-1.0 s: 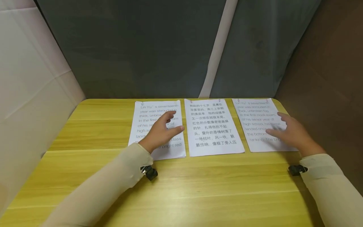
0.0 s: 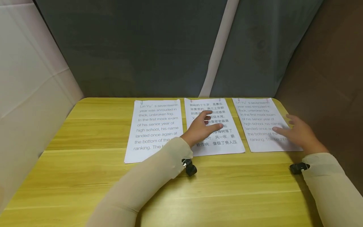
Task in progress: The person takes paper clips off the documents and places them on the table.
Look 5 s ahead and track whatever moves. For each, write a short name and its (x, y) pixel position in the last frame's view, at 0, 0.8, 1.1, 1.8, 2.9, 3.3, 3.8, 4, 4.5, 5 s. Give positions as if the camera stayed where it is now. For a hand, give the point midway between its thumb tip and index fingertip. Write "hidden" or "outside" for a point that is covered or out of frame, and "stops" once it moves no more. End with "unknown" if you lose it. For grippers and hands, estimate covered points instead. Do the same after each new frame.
clipped English text document: (263, 123) (263, 123) (263, 123) (263, 123) (265, 124) (266, 124) (265, 122) (265, 120) (264, 117) (258, 115)
pink paper clip: (267, 100) (267, 100) (267, 100) (267, 100) (268, 98) (267, 96) (266, 94) (267, 92) (268, 88) (266, 82)
left hand: (209, 117) (226, 120) (232, 122) (237, 121) (237, 123) (238, 123) (238, 121) (237, 120) (232, 116) (226, 109)
right hand: (272, 121) (277, 123) (277, 125) (278, 124) (279, 120) (279, 121) (280, 120) (280, 119) (279, 116) (275, 113)

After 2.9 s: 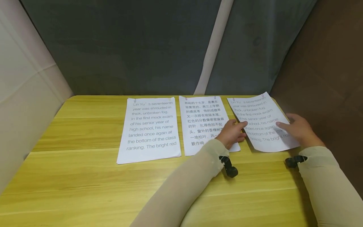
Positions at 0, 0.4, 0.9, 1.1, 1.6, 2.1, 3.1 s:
clipped English text document: (260, 122) (261, 122) (260, 120) (260, 119) (259, 116) (254, 113) (234, 112)
pink paper clip: (263, 96) (262, 94) (261, 92) (263, 90) (264, 85) (262, 80) (244, 73)
left hand: (233, 121) (234, 121) (234, 120) (233, 118) (228, 114) (221, 107) (198, 92)
right hand: (274, 118) (274, 119) (275, 118) (275, 117) (274, 114) (270, 112) (251, 111)

